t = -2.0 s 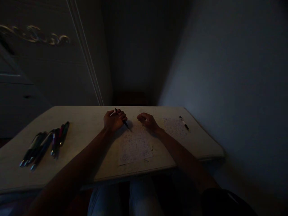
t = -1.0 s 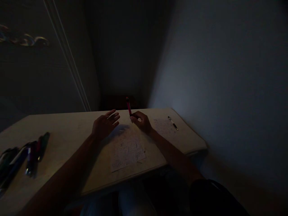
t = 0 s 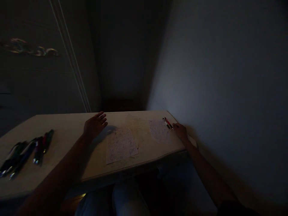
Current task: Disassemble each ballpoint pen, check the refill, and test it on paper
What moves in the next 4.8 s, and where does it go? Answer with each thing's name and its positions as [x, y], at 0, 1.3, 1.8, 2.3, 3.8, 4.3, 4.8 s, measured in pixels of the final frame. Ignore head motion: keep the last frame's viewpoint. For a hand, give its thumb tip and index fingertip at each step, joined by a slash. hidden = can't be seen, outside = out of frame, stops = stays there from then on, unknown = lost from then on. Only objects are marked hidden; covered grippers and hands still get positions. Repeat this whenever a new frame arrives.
pink pen barrel: hidden [31, 130] [89, 121] [110, 119] [115, 122] [114, 121] [111, 120]
black pen grip section: hidden [55, 123] [91, 132] [107, 129] [123, 119] [124, 119] [120, 118]
left hand: [100, 115]/[103, 112] [16, 134]/[19, 141] [91, 106]/[95, 114] [111, 120]/[114, 115] [113, 121]/[115, 124] [113, 122]/[113, 121] [108, 116]/[109, 123]

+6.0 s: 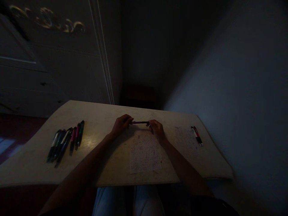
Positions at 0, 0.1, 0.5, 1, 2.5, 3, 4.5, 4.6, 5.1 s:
pink pen barrel: [136, 122] [135, 123] [135, 121] [134, 120] [130, 123] stops
black pen grip section: [145, 122] [144, 123] [146, 122] [145, 122] [150, 125] stops
left hand: [133, 118]/[131, 122] [132, 117]/[130, 121] [135, 122]/[133, 119] [129, 115]/[128, 124] [129, 123]/[128, 121] [131, 124]/[131, 123] stops
right hand: [151, 121]/[148, 125] [149, 122]/[146, 126] [151, 121]/[148, 125] [149, 123]/[148, 122] [154, 125]/[152, 124] [153, 124]/[151, 123] [153, 125]/[151, 125] [154, 125]/[151, 125] [155, 123]/[152, 123]

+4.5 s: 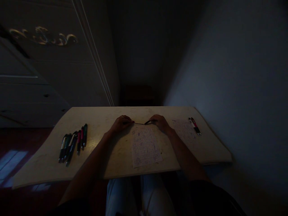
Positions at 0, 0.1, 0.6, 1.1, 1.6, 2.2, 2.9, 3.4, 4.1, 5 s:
black pen grip section: [148, 122] [149, 122] [149, 120] [146, 120] [144, 121] [142, 122] [139, 123] [141, 122] [140, 122] [142, 128]
left hand: [131, 123]/[134, 122] [131, 123]/[134, 122] [131, 122]/[132, 121] [132, 123]/[134, 122] [138, 127]/[137, 120] [138, 124]/[139, 122] [136, 122]/[137, 124] [137, 122]/[137, 123] [136, 122]/[137, 123] [139, 127]/[139, 127]
right hand: [151, 121]/[149, 121] [152, 121]/[149, 121] [152, 119]/[150, 119] [149, 119]/[149, 119] [147, 116]/[148, 123] [145, 118]/[145, 125] [142, 122]/[143, 124] [145, 119]/[144, 124] [145, 119]/[145, 127] [150, 121]/[147, 119]

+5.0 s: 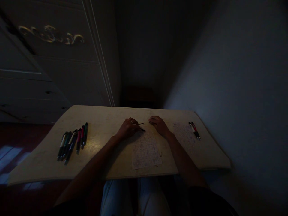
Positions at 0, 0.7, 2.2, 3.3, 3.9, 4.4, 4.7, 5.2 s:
pink pen barrel: [135, 126] [131, 123] [129, 126] hidden [131, 124] [130, 124] [129, 124] [127, 124]
left hand: [140, 129]/[140, 128] [130, 120]/[131, 119] [113, 142]/[108, 158] unknown
right hand: [150, 123]/[148, 121] [152, 119]/[150, 121] [169, 139]/[168, 153] [161, 147]/[162, 159] [162, 145]/[161, 157] stops

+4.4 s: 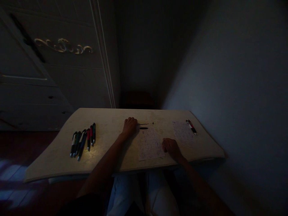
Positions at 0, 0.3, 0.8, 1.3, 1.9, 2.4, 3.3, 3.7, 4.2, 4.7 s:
pink pen barrel: [134, 123] [134, 123] [132, 123] [128, 119] [133, 123] [131, 124] [124, 127] [127, 126] [130, 124] [130, 124]
left hand: [135, 124]/[137, 124] [136, 123]/[136, 123] [135, 121]/[136, 122] [133, 118]/[131, 118] [134, 125]/[138, 124] [131, 124]/[133, 123] [138, 127]/[140, 127] [134, 120]/[135, 120] [130, 118]/[131, 118] [133, 122]/[132, 120]
right hand: [163, 138]/[164, 149] [164, 137]/[165, 149] [165, 137]/[165, 149] [156, 129]/[152, 135] [147, 124]/[146, 124] stops

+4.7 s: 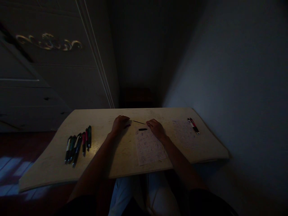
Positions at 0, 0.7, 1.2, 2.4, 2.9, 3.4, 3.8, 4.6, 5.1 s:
pink pen barrel: [128, 125] [128, 126] [129, 126] [130, 125] [130, 125] [130, 125] [130, 124] [130, 120] [131, 121]
thin pen refill: [139, 122] [139, 122] [140, 123] [139, 120] [141, 121] [140, 120] [142, 122] [144, 121] [145, 121]
right hand: [147, 124]/[145, 124] [148, 124]/[146, 124] [147, 124]/[145, 124] [149, 121]/[148, 121] [149, 121]/[147, 121] [149, 121]/[147, 121] [148, 122]/[146, 122] [150, 121]/[147, 118] [150, 121]/[148, 118]

